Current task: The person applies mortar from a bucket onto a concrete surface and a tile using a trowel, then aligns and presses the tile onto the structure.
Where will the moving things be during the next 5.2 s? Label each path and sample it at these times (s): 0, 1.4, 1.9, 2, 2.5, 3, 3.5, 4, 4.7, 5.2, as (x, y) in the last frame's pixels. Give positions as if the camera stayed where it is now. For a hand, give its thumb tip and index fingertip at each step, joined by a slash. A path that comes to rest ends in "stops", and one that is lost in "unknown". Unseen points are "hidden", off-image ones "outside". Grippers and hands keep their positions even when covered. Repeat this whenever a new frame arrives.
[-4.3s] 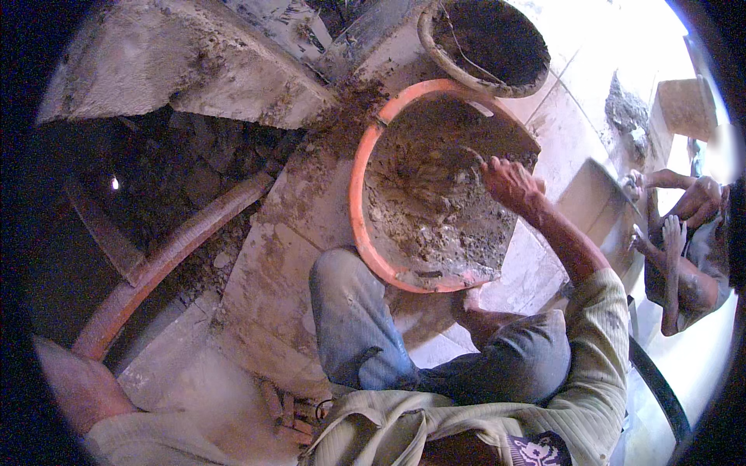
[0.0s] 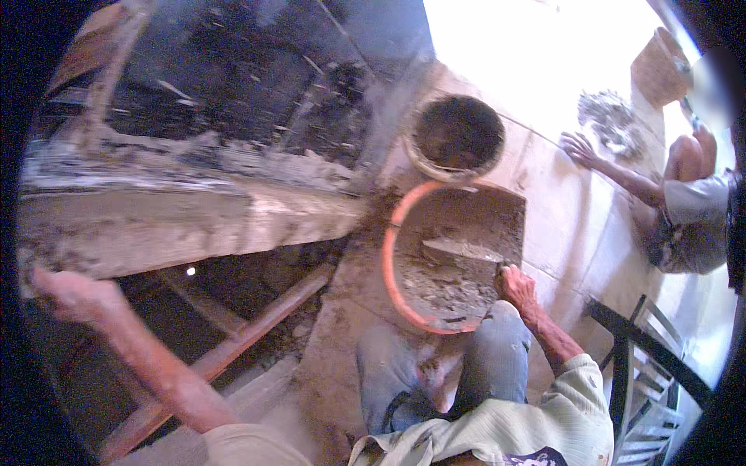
pointed metal trowel: (469, 252) (555, 296) (595, 299) (605, 281) (609, 135) (599, 63) (602, 76) (601, 85) (610, 73) (614, 57)
right hand: (502, 276)/(504, 274) (562, 366)/(575, 358) (583, 382)/(598, 369) (594, 368)/(608, 352) (651, 222)/(651, 202) (650, 113)/(648, 112) (655, 126)/(651, 119) (647, 128)/(644, 124) (656, 122)/(653, 114) (654, 98)/(656, 99)

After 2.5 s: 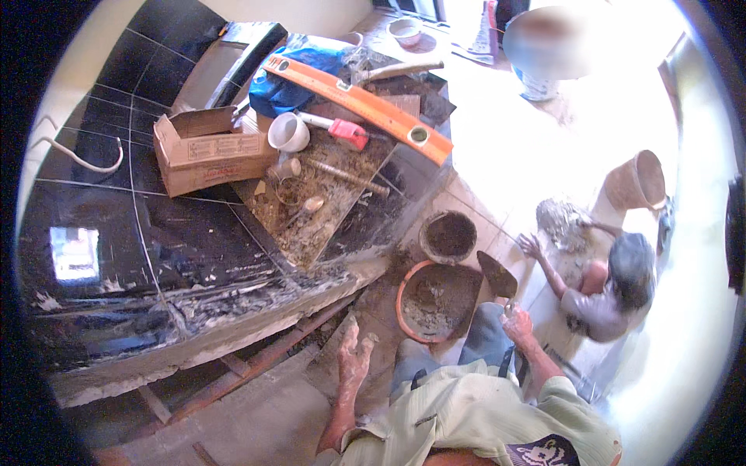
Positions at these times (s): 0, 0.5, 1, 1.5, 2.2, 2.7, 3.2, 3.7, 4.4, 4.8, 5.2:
pointed metal trowel: (499, 278) (508, 252) (513, 256) (519, 253) (532, 245) (536, 238) (531, 232) (520, 247) (498, 272) (489, 276) (480, 277)
long black tile strip: (402, 107) (402, 107) (402, 107) (385, 108) (412, 78) (394, 25) (337, 119) (375, 341) (412, 386) (433, 370) (428, 353)
left hand: (370, 339)/(353, 321) (405, 110)/(393, 72) (407, 132)/(409, 88) (407, 128)/(421, 96) (466, 76)/(461, 40) outside (242, 160)/(266, 95) (316, 380)/(312, 320) (366, 422)/(360, 398) (386, 404)/(381, 386) (389, 377)/(385, 363)
right hand: (504, 316)/(511, 308) (527, 271)/(534, 265) (534, 272)/(539, 265) (535, 269)/(541, 262) (543, 266)/(548, 258) (546, 254)/(552, 251) (544, 253)/(549, 245) (536, 276)/(544, 271) (517, 285)/(517, 283) (485, 284)/(483, 279) (484, 290)/(482, 284)

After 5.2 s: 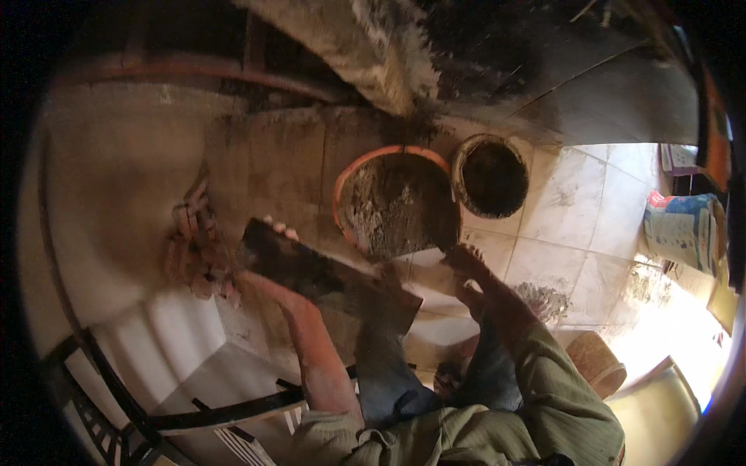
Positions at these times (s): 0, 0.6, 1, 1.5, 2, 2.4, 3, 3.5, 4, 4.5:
pointed metal trowel: (443, 236) (448, 229) (423, 228) (435, 239) stops
long black tile strip: (330, 280) (337, 231) (340, 216) (351, 187) (353, 171) (350, 148) (348, 135) (296, 198) (288, 237) (293, 223)
left hand: (245, 247)/(262, 221) (272, 226)/(292, 188) (278, 203)/(305, 168) (299, 161)/(332, 141) (303, 157)/(330, 134) (375, 193)/(372, 176) (329, 184)/(333, 178) (284, 224)/(286, 220) (265, 238)/(262, 230) (316, 231)/(291, 218)
right hand: (442, 261)/(447, 253) (457, 256)/(459, 248) (422, 229)/(424, 220) (393, 238)/(396, 210) (385, 206)/(381, 195) (382, 174)/(380, 167) (356, 178)/(364, 168) (318, 202)/(328, 191) (312, 233)/(320, 222) (315, 219)/(318, 213)

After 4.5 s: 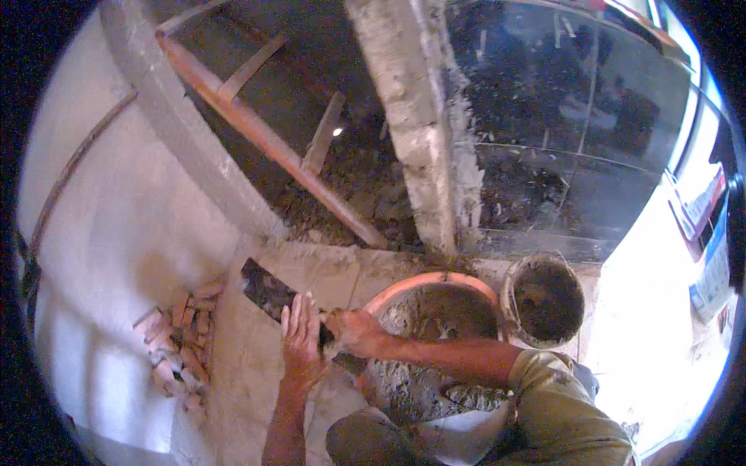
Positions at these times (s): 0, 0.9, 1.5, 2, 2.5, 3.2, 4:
long black tile strip: (303, 317) (302, 300) (333, 260) (315, 256) (310, 236) (445, 177) (439, 159)
left hand: (330, 336)/(305, 303) (303, 293)/(306, 255) (244, 283)/(262, 267) (332, 263)/(331, 247) (338, 284)/(337, 288) (411, 229)/(374, 188) (436, 170)/(423, 165)
right hand: (332, 326)/(337, 324) (322, 297)/(330, 306) (363, 265)/(368, 282) (376, 260)/(378, 262) (345, 280)/(365, 222) (441, 211)/(459, 172) (438, 191)/(452, 159)

